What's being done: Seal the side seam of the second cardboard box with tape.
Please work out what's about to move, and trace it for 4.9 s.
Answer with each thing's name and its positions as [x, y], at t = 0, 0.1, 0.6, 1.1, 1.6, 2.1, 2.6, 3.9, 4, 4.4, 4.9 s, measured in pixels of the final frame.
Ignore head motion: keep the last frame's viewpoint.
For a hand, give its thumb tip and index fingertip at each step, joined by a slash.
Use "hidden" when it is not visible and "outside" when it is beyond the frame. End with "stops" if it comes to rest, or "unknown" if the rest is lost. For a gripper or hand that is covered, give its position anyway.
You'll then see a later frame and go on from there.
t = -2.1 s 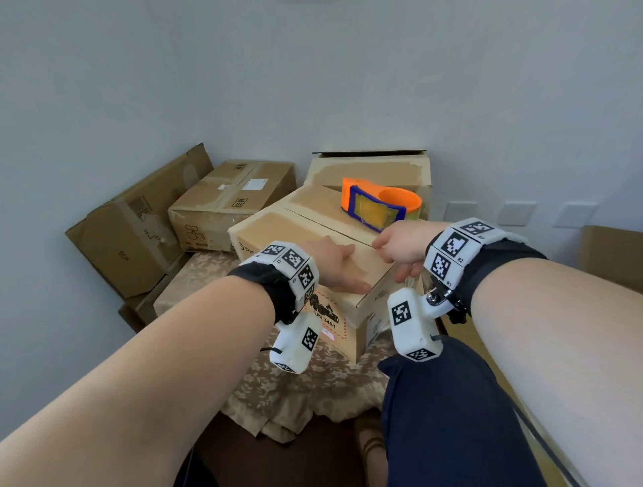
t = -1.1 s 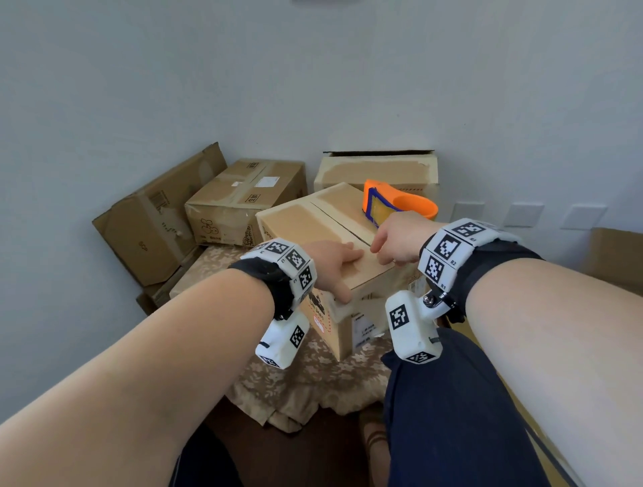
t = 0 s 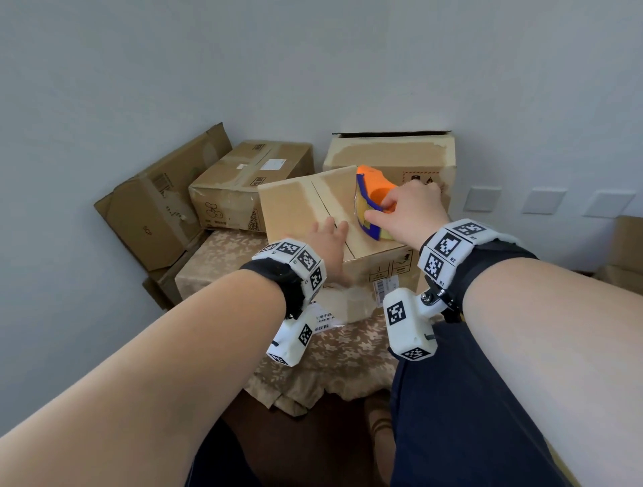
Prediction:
cardboard box with white shipping labels: [340, 246] [339, 247] [358, 248] [337, 242] [331, 246] stops
orange and blue tape dispenser: [377, 203] [377, 204] [398, 203] [374, 201] [344, 189] [298, 209] [291, 214] [302, 234] [302, 235] [291, 241] [282, 239]
left hand: [354, 284]/[344, 225] [341, 290]/[344, 219] [343, 285]/[348, 221] [310, 271]/[321, 219] [295, 218]/[292, 200] [244, 202]/[259, 211] [240, 228]/[248, 225] [237, 248]/[240, 256] [239, 251]/[239, 259] [238, 248]/[240, 256] [219, 234]/[224, 248]
right hand: [365, 212]/[381, 205] [367, 216]/[388, 201] [376, 222]/[407, 231] [357, 219]/[378, 232] [354, 176]/[360, 192] [318, 172]/[320, 190] [302, 177]/[310, 197] [298, 199]/[322, 217] [304, 200]/[328, 213] [290, 209]/[300, 221] [278, 210]/[283, 221]

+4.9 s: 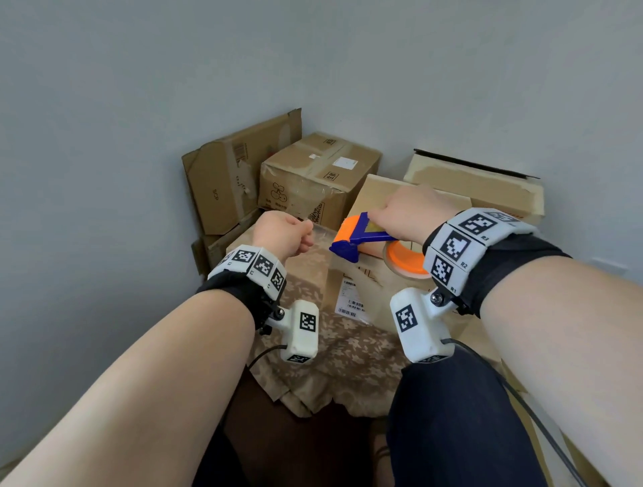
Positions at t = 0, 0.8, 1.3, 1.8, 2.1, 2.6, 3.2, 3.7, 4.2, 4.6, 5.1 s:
cardboard box with white shipping labels: [397, 259] [397, 259] [397, 259] [397, 259] [397, 259] [397, 259] [397, 259] [397, 259] [414, 259] stops
orange and blue tape dispenser: [380, 244] [358, 252] [356, 253] [360, 248] [364, 247] [384, 255] [381, 260] [413, 252] [403, 240] [411, 240] [483, 259]
left hand: [309, 220]/[313, 235] [317, 253]/[319, 259] [323, 260]/[324, 267] [321, 258]/[317, 269] [318, 214]/[340, 245] [336, 233]/[350, 263] [354, 255]/[359, 269] [363, 281]/[368, 256] [354, 263]/[359, 246] [355, 258]/[355, 247] [355, 257]/[356, 221]
right hand: [383, 213]/[387, 226] [367, 230]/[369, 240] [366, 232]/[359, 236] [364, 224]/[343, 228] [363, 220]/[345, 227] [378, 223]/[358, 231] [370, 227]/[356, 229] [403, 222]/[416, 223] [409, 204]/[430, 230] [418, 211]/[432, 232] [478, 227]/[514, 246]

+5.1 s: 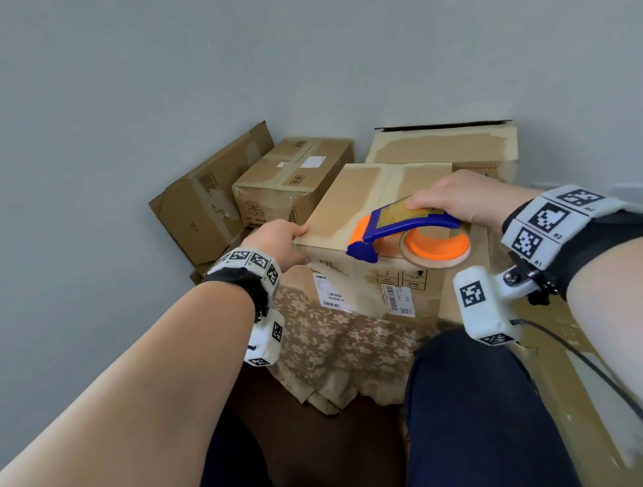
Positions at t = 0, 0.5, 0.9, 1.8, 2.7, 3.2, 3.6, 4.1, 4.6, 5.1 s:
cardboard box with white shipping labels: [380, 241] [381, 240] [376, 241] [375, 235] [366, 234] [368, 230] [376, 230] stops
orange and blue tape dispenser: [410, 233] [412, 238] [415, 236] [472, 249] [436, 251] [446, 255] [495, 267] [491, 276] [471, 287] [514, 305]
left hand: [309, 257]/[307, 221] [329, 266]/[325, 221] [357, 293]/[357, 219] [391, 299]/[372, 218] [381, 296]/[395, 224] [389, 303]/[400, 228] [408, 303]/[387, 220] [417, 244]/[405, 226] [403, 258]/[396, 231] [425, 257]/[396, 222]
right hand: [399, 201]/[434, 212] [400, 207]/[435, 219] [408, 208]/[445, 221] [467, 221]/[490, 240] [434, 229]/[468, 249] [444, 237]/[480, 256] [492, 245]/[527, 265] [488, 256]/[525, 282] [473, 267]/[507, 293] [507, 280]/[555, 311]

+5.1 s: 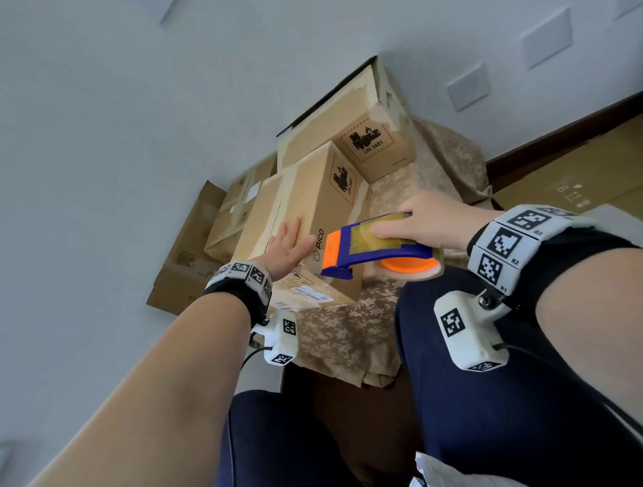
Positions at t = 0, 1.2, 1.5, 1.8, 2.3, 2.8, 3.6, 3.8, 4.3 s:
cardboard box with white shipping labels: [303, 226] [304, 225] [302, 228] [304, 227] [303, 228] [301, 231] [272, 248] [271, 252] [269, 256]
orange and blue tape dispenser: [382, 247] [362, 257] [367, 254] [361, 258] [354, 256] [379, 267] [270, 203] [269, 216] [259, 221]
left hand: [321, 239]/[299, 219] [321, 255]/[298, 217] [323, 255]/[298, 217] [322, 262]/[298, 217] [324, 265]/[300, 215] [320, 262]/[299, 211] [293, 276]/[297, 234] [292, 286]/[293, 236] [286, 268]/[294, 251]
right hand: [369, 229]/[413, 234] [346, 232]/[376, 235] [344, 229]/[377, 236] [340, 230]/[372, 244] [340, 230]/[365, 231] [361, 239]/[374, 247] [283, 195]/[283, 207] [275, 211]/[279, 212] [285, 240]/[286, 243]

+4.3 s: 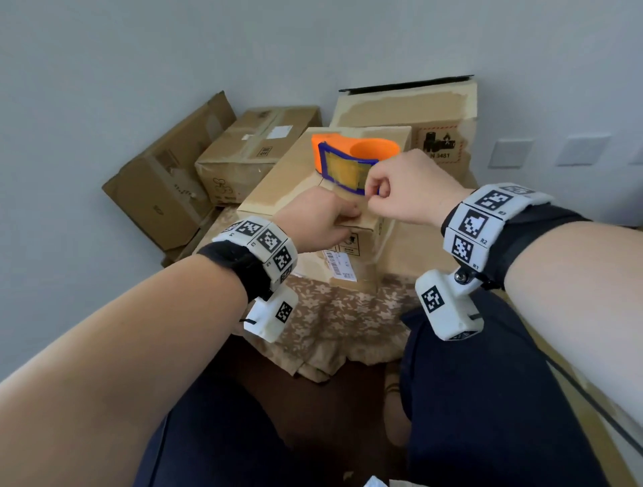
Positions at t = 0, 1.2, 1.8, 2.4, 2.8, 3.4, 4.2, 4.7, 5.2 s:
left hand: [348, 227]/[357, 215] [354, 225]/[361, 221] [368, 232]/[363, 224] [357, 237]/[359, 231] [340, 231]/[354, 220] [360, 222]/[360, 209] [241, 214]/[254, 200] [255, 236]/[274, 193] [261, 229]/[273, 194]
right hand: [374, 198]/[369, 202] [363, 257]/[370, 219] [369, 253]/[375, 225] [363, 254]/[380, 227] [353, 238]/[370, 220] [373, 220]/[384, 210] [299, 219]/[311, 214] [278, 214]/[287, 212] [272, 213]/[285, 212]

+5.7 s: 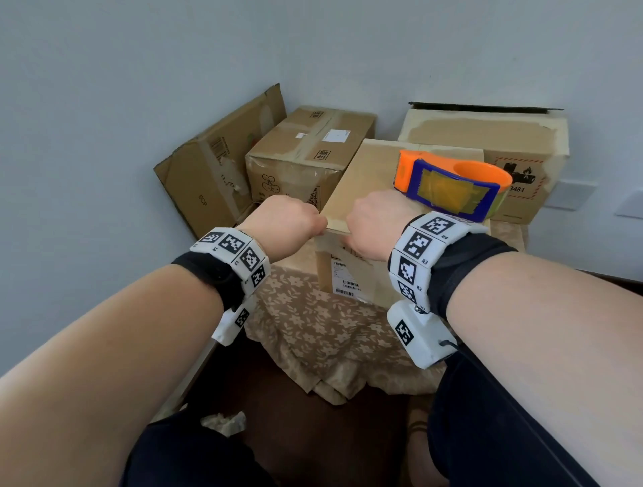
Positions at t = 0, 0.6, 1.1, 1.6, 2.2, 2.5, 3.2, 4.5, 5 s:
cardboard box with white shipping labels: [400, 226] [399, 226] [399, 227] [399, 228] [400, 228] [401, 227] [409, 231] [418, 224] [417, 227]
left hand: [301, 229]/[306, 230] [318, 224]/[321, 224] [359, 232]/[353, 208] [358, 235]/[351, 209] [342, 243]/[353, 207] [319, 238]/[353, 205] [427, 234]/[417, 217] [456, 258]/[442, 226] [453, 266]/[440, 233]
right hand: [349, 225]/[365, 233] [355, 217]/[401, 241] [364, 230]/[373, 222] [360, 237]/[373, 221] [360, 237]/[379, 220] [357, 238]/[377, 219] [445, 218]/[459, 235] [463, 257]/[473, 248] [461, 262]/[491, 244]

